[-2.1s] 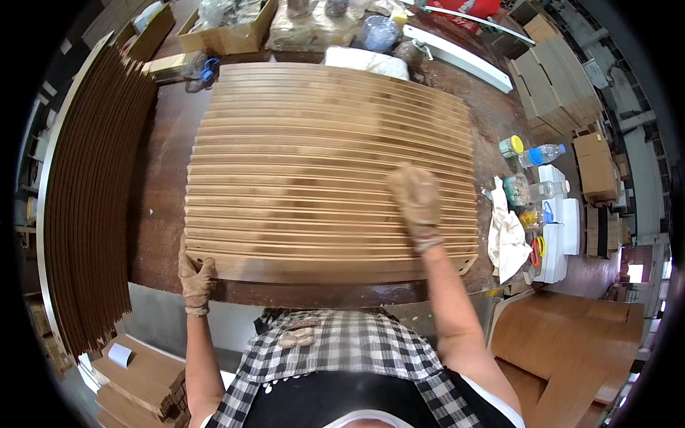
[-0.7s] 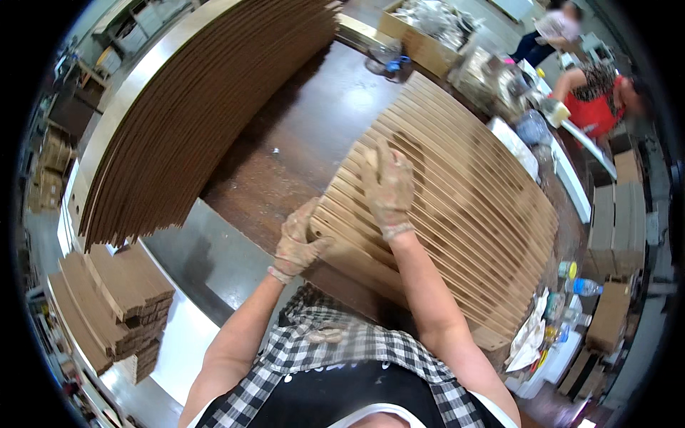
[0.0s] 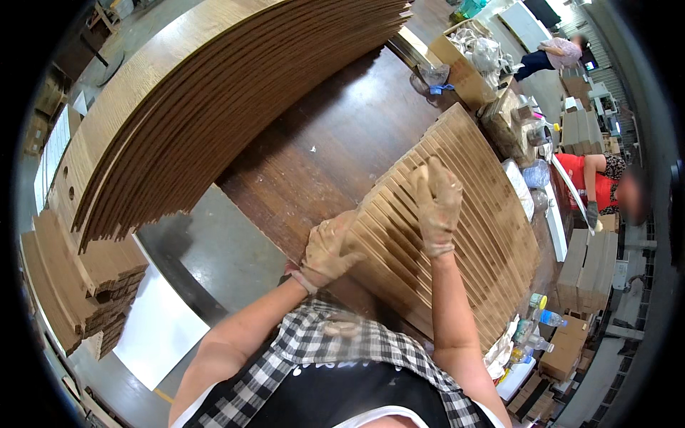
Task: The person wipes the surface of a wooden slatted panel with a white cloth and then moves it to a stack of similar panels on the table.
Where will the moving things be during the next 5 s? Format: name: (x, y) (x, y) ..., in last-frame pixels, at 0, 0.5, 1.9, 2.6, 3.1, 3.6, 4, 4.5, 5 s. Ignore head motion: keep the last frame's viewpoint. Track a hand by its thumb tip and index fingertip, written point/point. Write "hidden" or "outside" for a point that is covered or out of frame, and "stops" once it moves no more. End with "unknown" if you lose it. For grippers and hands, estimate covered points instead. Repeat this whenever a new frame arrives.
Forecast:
small tan sponge block: (421, 177) (385, 188) (500, 315) (485, 301) (494, 317) (490, 322) (422, 241) (497, 325) (450, 275)
left hand: (361, 256)/(351, 212) (357, 252)/(351, 208) (339, 234)/(341, 198) (304, 207)/(303, 172) (307, 211)/(305, 175) (321, 228)/(316, 188) (353, 243)/(351, 202) (339, 241)/(336, 200) (348, 247)/(344, 206)
right hand: (411, 174)/(418, 160) (389, 192)/(402, 172) (499, 311)/(500, 306) (481, 306)/(489, 299) (489, 319)/(502, 314) (490, 322)/(502, 320) (420, 246)/(432, 230) (500, 324)/(507, 320) (448, 276)/(467, 266)

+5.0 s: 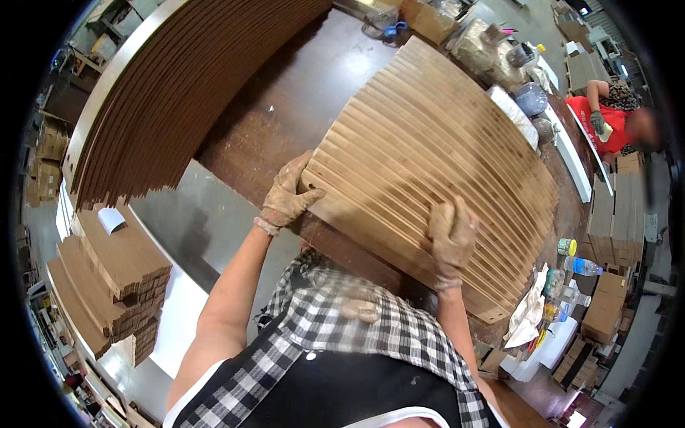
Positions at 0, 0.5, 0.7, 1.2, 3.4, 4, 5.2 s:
small tan sponge block: (441, 212) (387, 162) (345, 139) (362, 168) (351, 183) (511, 302) (344, 195)
left hand: (323, 194)/(312, 154) (331, 200)/(307, 148) (331, 200)/(308, 149) (328, 199)/(313, 164) (330, 198)/(321, 171) (289, 175)/(284, 163) (339, 203)/(329, 167)
right hand: (439, 214)/(459, 199) (382, 163)/(398, 144) (329, 142)/(341, 119) (359, 169)/(371, 149) (345, 192)/(360, 163) (516, 305)/(530, 301) (351, 205)/(358, 188)

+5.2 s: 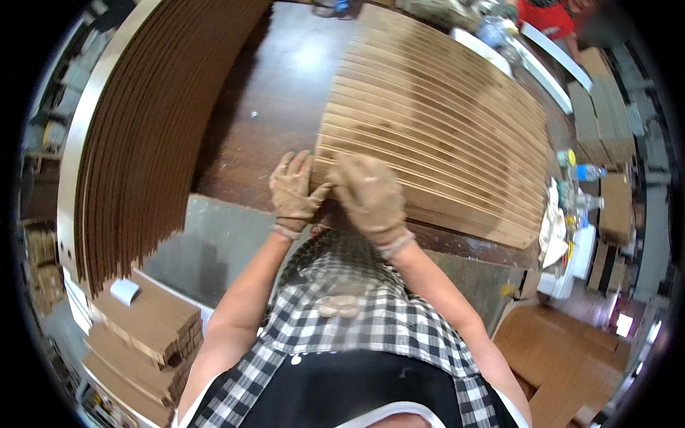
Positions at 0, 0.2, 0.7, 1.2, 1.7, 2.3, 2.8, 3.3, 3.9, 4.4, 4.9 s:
small tan sponge block: (338, 171) (414, 179) (549, 231) (550, 210) (546, 193) (552, 169) (543, 141) (521, 119) (417, 88) (540, 154) (551, 166)
left hand: (334, 187)/(310, 155) (326, 186)/(303, 158) (311, 183)/(297, 163) (289, 189)/(267, 170) (315, 194)/(283, 186) (335, 195)/(300, 187) (323, 188)/(287, 179) (328, 187)/(292, 176) (357, 215)/(319, 184) (338, 193)/(296, 177) (319, 195)/(288, 179)
right hand: (349, 180)/(350, 159) (410, 187)/(420, 168) (546, 229)/(557, 225) (545, 211)/(555, 203) (542, 193)/(551, 186) (547, 168)/(554, 161) (542, 145)/(551, 134) (521, 124)/(529, 109) (421, 97)/(421, 71) (540, 155)/(546, 145) (547, 165)/(554, 155)

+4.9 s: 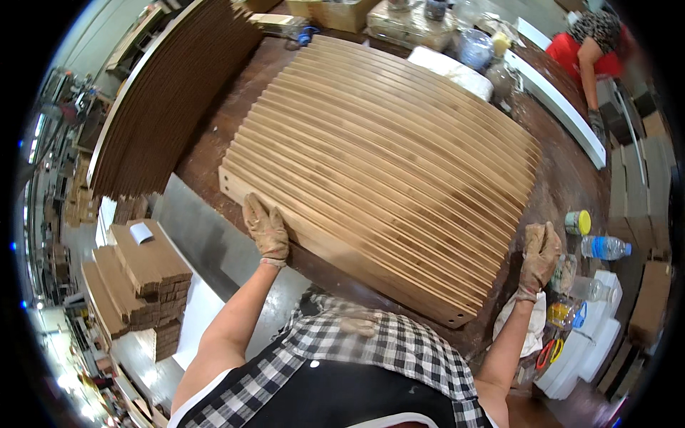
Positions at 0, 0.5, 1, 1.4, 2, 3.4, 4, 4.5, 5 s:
small tan sponge block: (534, 233) (562, 267) (571, 266) stops
white wiping cloth: (520, 326) (520, 326) (520, 326) (532, 306) (517, 299) (363, 218) (507, 307) (351, 181) (468, 202)
left hand: (274, 211)/(250, 196) (276, 212)/(253, 200) (273, 211)/(251, 198) (280, 207)/(256, 196) (292, 213)/(267, 202) (306, 228)/(304, 182) (301, 226)/(300, 180) (307, 234)/(307, 187) (304, 239)/(304, 193)
right hand: (530, 230)/(544, 219) (557, 266)/(570, 262) (567, 275)/(584, 271) (529, 310)/(539, 304) (510, 267)/(521, 233) (349, 219)/(359, 206) (522, 294)/(528, 291) (326, 191)/(331, 175) (468, 190)/(467, 187)

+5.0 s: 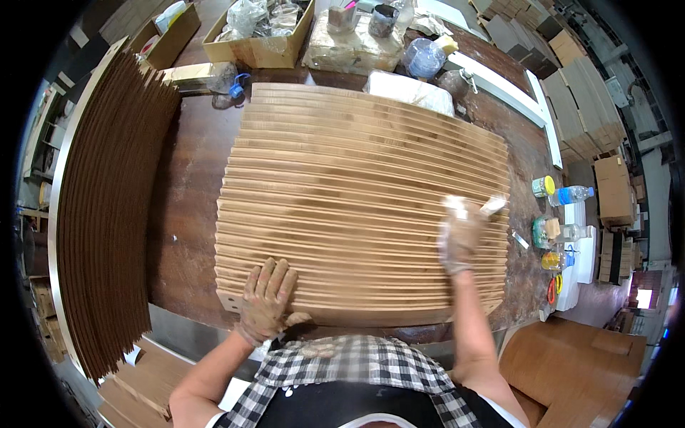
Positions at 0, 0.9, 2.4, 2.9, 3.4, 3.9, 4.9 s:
white wiping cloth: (464, 223) (474, 174) (273, 91) (307, 148) (208, 227) (514, 242) (262, 277)
left hand: (310, 316)/(291, 271) (252, 307)/(218, 258) (254, 293)/(235, 255) (256, 299)/(231, 255) (260, 297)/(231, 252) (257, 290)/(230, 248) (253, 281)/(236, 251)
right hand: (452, 207)/(448, 205) (455, 161)/(458, 152) (251, 105)/(245, 94) (316, 172)/(305, 142) (225, 225)/(202, 207) (515, 242)/(522, 226) (275, 295)/(259, 278)

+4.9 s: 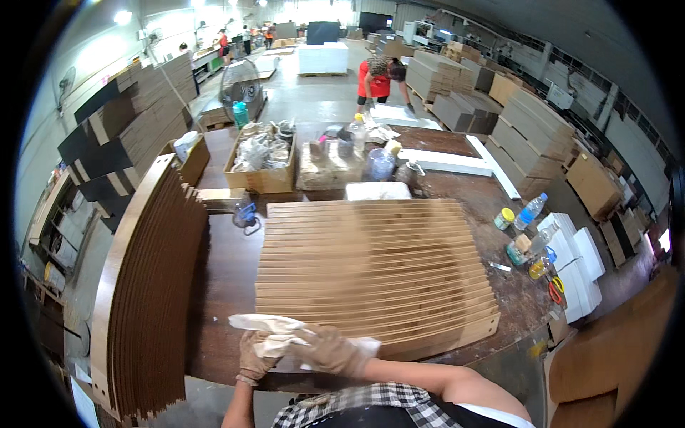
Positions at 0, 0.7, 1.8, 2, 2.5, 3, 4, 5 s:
white wiping cloth: (294, 337) (495, 281) (519, 286) stops
left hand: (283, 356)/(267, 332) (266, 357)/(246, 327) (278, 359)/(253, 326) stops
right hand: (305, 356)/(291, 342) (490, 298)/(491, 283) (403, 349)/(402, 330) (404, 345)/(403, 329) (401, 358)/(401, 332) (403, 366)/(400, 334) stops

